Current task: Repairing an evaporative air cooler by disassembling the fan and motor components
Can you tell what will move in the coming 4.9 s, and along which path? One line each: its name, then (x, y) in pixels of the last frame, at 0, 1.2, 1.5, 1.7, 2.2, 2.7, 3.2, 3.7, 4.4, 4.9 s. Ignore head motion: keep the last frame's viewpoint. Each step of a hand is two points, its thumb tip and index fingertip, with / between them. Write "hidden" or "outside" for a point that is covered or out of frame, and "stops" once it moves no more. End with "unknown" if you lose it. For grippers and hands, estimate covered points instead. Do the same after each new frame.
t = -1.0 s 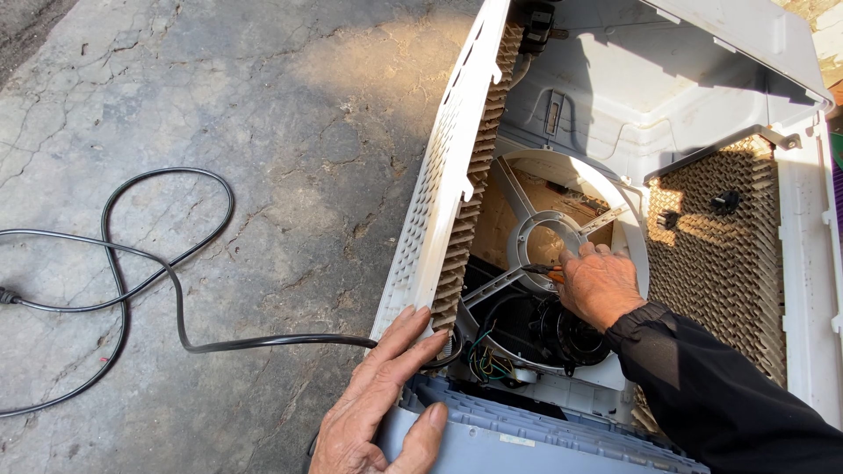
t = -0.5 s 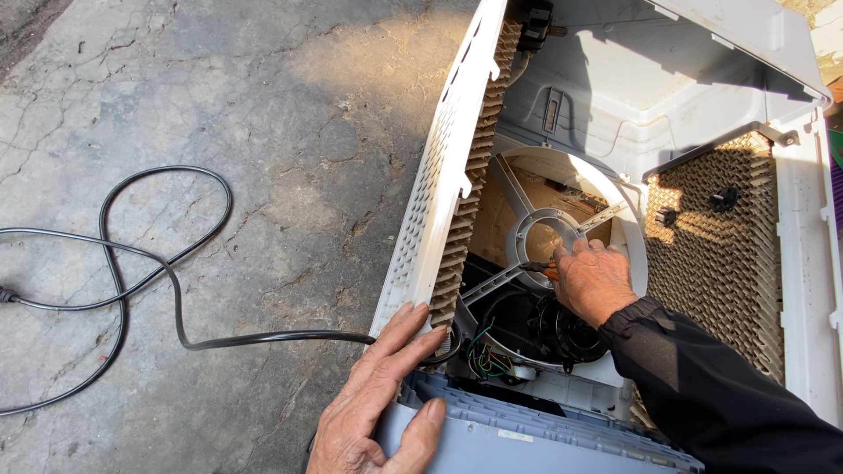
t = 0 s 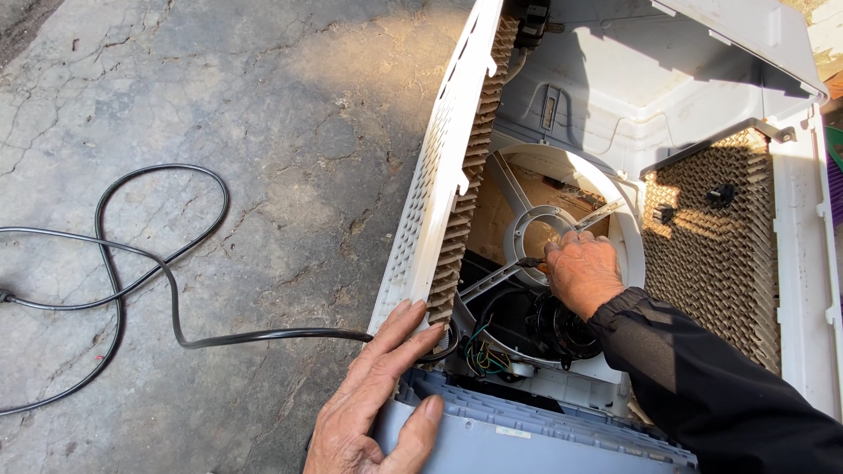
orange-handled cutting pliers: (541, 263) (630, 259) (680, 314) (716, 416) (695, 451) (556, 258) (548, 258) (548, 256) (538, 257) (536, 257)
left hand: (435, 400)/(438, 329) (448, 396)/(439, 316) (538, 420)/(481, 322) outside/(724, 437) outside (413, 407)/(376, 323) (407, 396)/(387, 322) (406, 393)/(388, 319) (403, 384)/(382, 312) (402, 385)/(381, 314)
right hand: (550, 270)/(556, 255) (611, 267)/(602, 269) (654, 347)/(707, 299) (700, 444)/(761, 391) (651, 473)/(606, 456) (583, 254)/(566, 254) (578, 252)/(561, 251) (580, 252)/(562, 251) (565, 253)/(563, 251) (549, 254)/(544, 251)

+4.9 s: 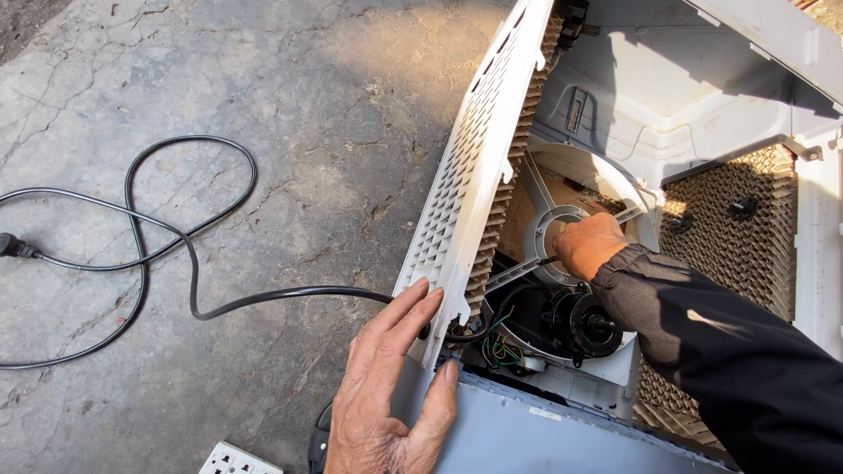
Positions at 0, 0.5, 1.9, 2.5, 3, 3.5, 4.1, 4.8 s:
right hand: (570, 255)/(564, 252) (569, 242)/(575, 253) (572, 259)/(578, 267) (581, 263)/(583, 272) (567, 274)/(580, 264) (563, 272)/(578, 272) (568, 284)/(586, 286) (584, 259)/(577, 267)

